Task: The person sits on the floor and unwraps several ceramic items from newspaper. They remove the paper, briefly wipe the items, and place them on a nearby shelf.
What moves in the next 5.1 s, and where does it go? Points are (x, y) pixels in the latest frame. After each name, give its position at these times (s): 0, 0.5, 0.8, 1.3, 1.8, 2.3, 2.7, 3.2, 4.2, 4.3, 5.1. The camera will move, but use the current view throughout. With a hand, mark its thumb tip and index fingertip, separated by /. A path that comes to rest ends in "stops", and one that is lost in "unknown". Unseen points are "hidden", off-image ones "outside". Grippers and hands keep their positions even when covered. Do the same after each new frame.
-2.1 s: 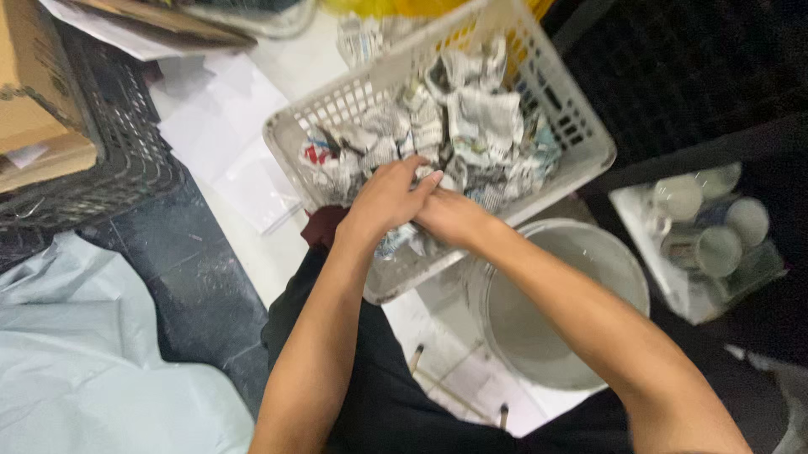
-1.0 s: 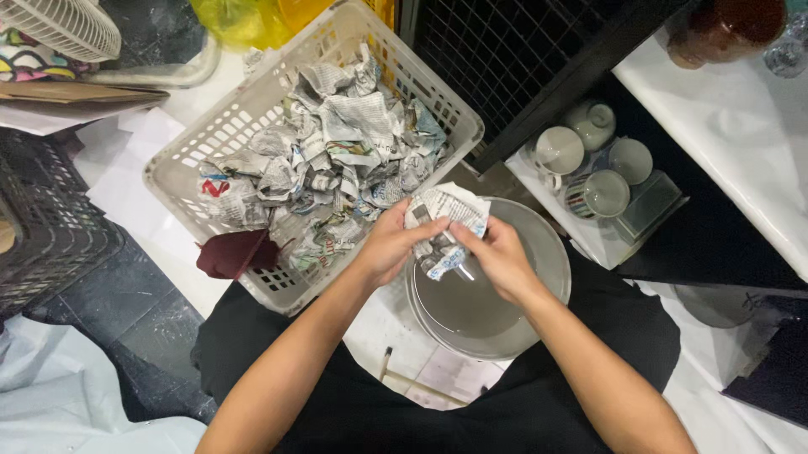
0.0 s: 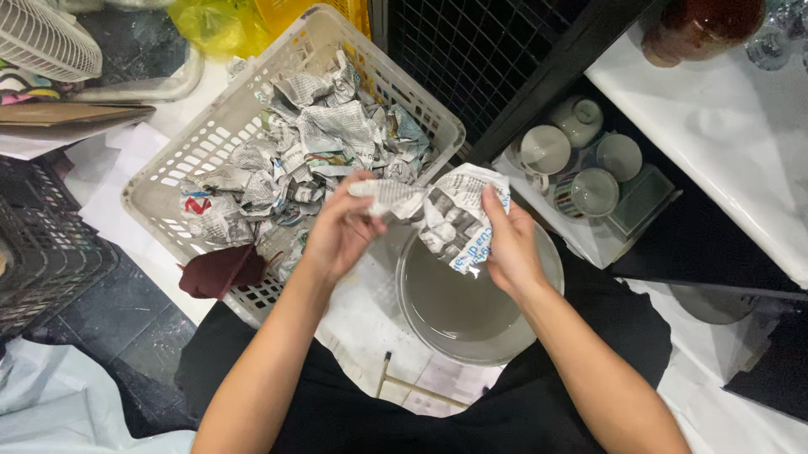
newspaper sheet with blue headline and photo: (454, 217) (447, 218) (430, 222) (430, 229) (441, 254) (440, 253) (440, 256) (438, 252) (422, 237) (415, 227) (414, 216)
left hand: (368, 197)/(372, 173) (395, 233)/(428, 221) (424, 231)/(428, 209) (412, 227)/(424, 215) (423, 247)/(434, 226) (424, 250)/(436, 232) (420, 258)/(433, 237) (423, 255)/(432, 225) (412, 245)/(414, 213) (406, 232)/(410, 206) (399, 219)/(396, 190)
right hand: (491, 190)/(468, 192) (481, 196)/(460, 194) (463, 207)/(446, 203) (476, 220)/(450, 208) (444, 245)/(439, 219) (441, 248)/(455, 216) (450, 235)/(442, 207) (444, 237)/(437, 205) (486, 196)/(468, 182) (456, 231)/(443, 210) (445, 251)/(442, 241)

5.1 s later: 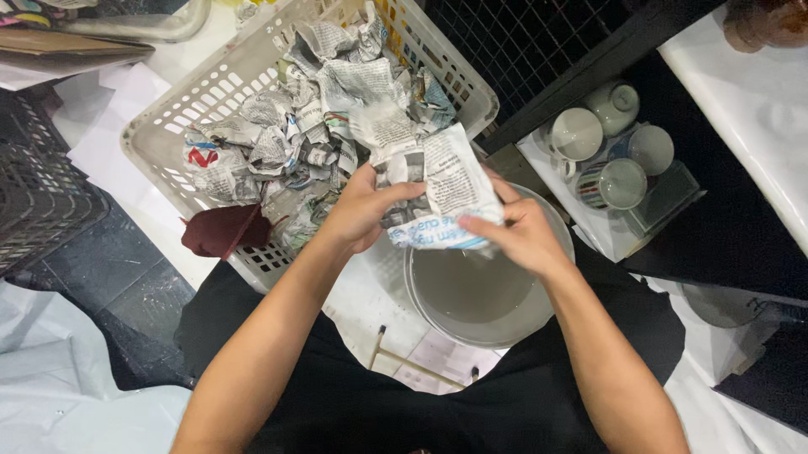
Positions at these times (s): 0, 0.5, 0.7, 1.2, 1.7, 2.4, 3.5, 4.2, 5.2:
newspaper sheet with blue headline and photo: (436, 187) (443, 177) (443, 177) (440, 196) (483, 174) (457, 198) (465, 229) (452, 209) (458, 186)
blue and white ceramic lid: hidden hidden hidden hidden (388, 247) (387, 248) (394, 283) (397, 256) (401, 256)
left hand: (420, 188)/(417, 156) (429, 194)/(427, 170) (426, 182)/(425, 170) (381, 151)/(416, 158) (429, 204)/(433, 138) (430, 203)/(435, 181) (451, 254)/(459, 244) (440, 212)/(443, 210) (439, 209)/(442, 202)
right hand: (466, 226)/(462, 216) (464, 211)/(463, 191) (463, 203)/(463, 181) (471, 210)/(470, 181) (491, 191)/(558, 128) (473, 216)/(479, 172) (458, 209)/(474, 168) (449, 227)/(452, 212) (440, 232)/(468, 177)

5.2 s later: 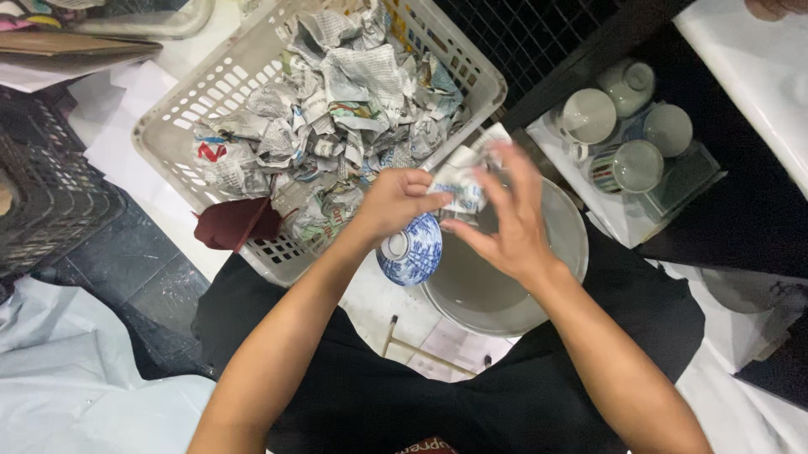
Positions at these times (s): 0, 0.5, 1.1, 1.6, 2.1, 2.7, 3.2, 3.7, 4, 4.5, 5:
newspaper sheet with blue headline and photo: (465, 177) (476, 132) hidden hidden hidden hidden hidden hidden hidden hidden hidden
blue and white ceramic lid: (409, 248) (358, 182) (356, 193) (445, 235) (788, 348) outside hidden hidden hidden hidden hidden
left hand: (447, 201)/(450, 194) (343, 105)/(351, 140) (306, 93)/(324, 162) (438, 157)/(445, 191) (507, 284)/(516, 262) (464, 289)/(469, 277) (473, 297)/(476, 285) (494, 306)/(499, 293) (494, 286)/(498, 272) (346, 174)/(350, 162) (337, 151)/(335, 135)
right hand: (447, 223)/(474, 167) (481, 140)/(481, 126) (417, 151)/(421, 139) (472, 238)/(460, 241) outside/(792, 379) outside outside outside outside (396, 222)/(387, 208) (324, 145)/(309, 137)

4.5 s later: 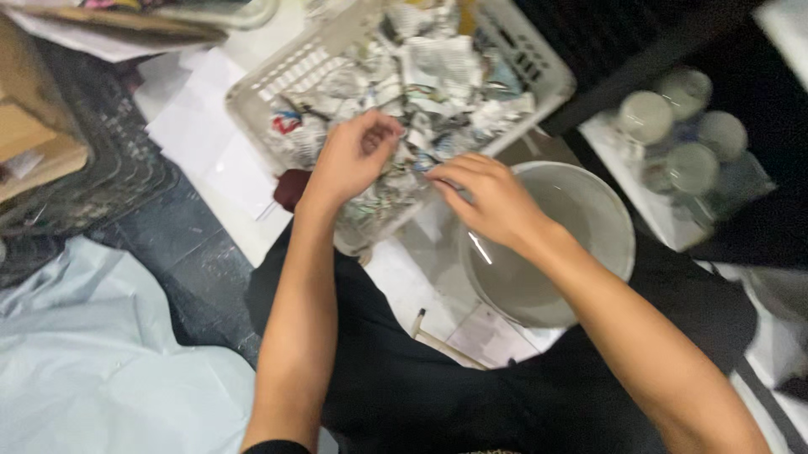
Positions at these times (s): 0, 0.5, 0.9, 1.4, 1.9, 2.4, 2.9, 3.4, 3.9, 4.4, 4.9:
pile of crumpled newspaper: (404, 95) (404, 95) (404, 95) (447, 100) (448, 98) (449, 99) (450, 95) (418, 92) (407, 91) (410, 94) (415, 102)
left hand: (397, 143)/(401, 133) (391, 120)/(391, 105) (388, 127)/(383, 109) (369, 136)/(354, 122) (327, 130)/(321, 119) (344, 122)/(330, 110) (350, 124)/(333, 110) (371, 127)/(356, 107) (410, 158)/(409, 110) (420, 170)/(419, 107) (396, 133)/(373, 110)
right hand: (441, 191)/(434, 177) (374, 120)/(361, 110) (415, 170)/(399, 147) (460, 171)/(451, 157) (460, 151)/(451, 137) (459, 140)/(451, 127) (465, 130)/(457, 120) (474, 112)/(464, 108) (428, 135)/(417, 136) (451, 123)/(437, 112) (472, 141)/(439, 103)

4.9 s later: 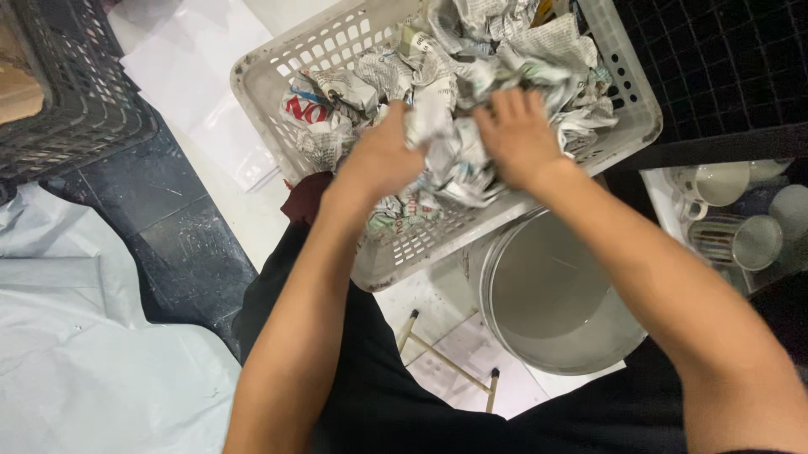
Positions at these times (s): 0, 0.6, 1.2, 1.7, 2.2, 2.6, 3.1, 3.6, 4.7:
large crumpled newspaper wrapper with blue lettering: hidden (452, 165) (474, 171) (564, 243) (574, 292) (555, 280) (573, 275) (584, 265) (574, 249)
left hand: (438, 147)/(411, 109) (443, 184)/(449, 128) (473, 201)/(482, 142) (575, 295)/(583, 202) (574, 277)/(574, 293) (566, 276)/(570, 269) (553, 255)/(579, 237) (552, 231)/(569, 231) (586, 255)/(589, 231)
right hand: (514, 161)/(485, 108) (452, 189)/(455, 175) (489, 179)/(502, 128) (617, 212)/(590, 211) (621, 255)/(593, 260) (602, 236)/(584, 235) (623, 234)/(604, 230) (645, 231)/(614, 231) (637, 231)/(603, 222)

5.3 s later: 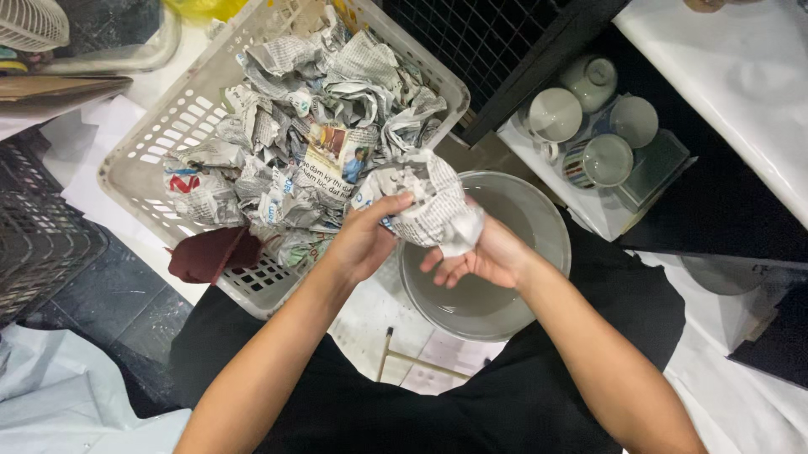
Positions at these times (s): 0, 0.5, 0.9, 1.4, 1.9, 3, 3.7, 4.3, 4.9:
large crumpled newspaper wrapper with blue lettering: (423, 202) (433, 202) (447, 186) (471, 164) (432, 161) (469, 177) (466, 181) (453, 176) (457, 230)
left hand: (406, 198)/(415, 177) (400, 199)/(412, 177) (400, 202)/(407, 178) (394, 194)/(409, 173) (388, 188)/(388, 164) (411, 217)/(413, 171) (427, 214)/(425, 179) (408, 213)/(409, 186) (403, 267)/(407, 194)
right hand: (467, 192)/(422, 229) (496, 182)/(499, 159) (514, 180)/(527, 158) (528, 168)/(484, 155) (477, 229)/(445, 188) (485, 193)/(479, 165) (479, 193)/(460, 180) (535, 164)/(491, 150) (468, 212)/(463, 197)

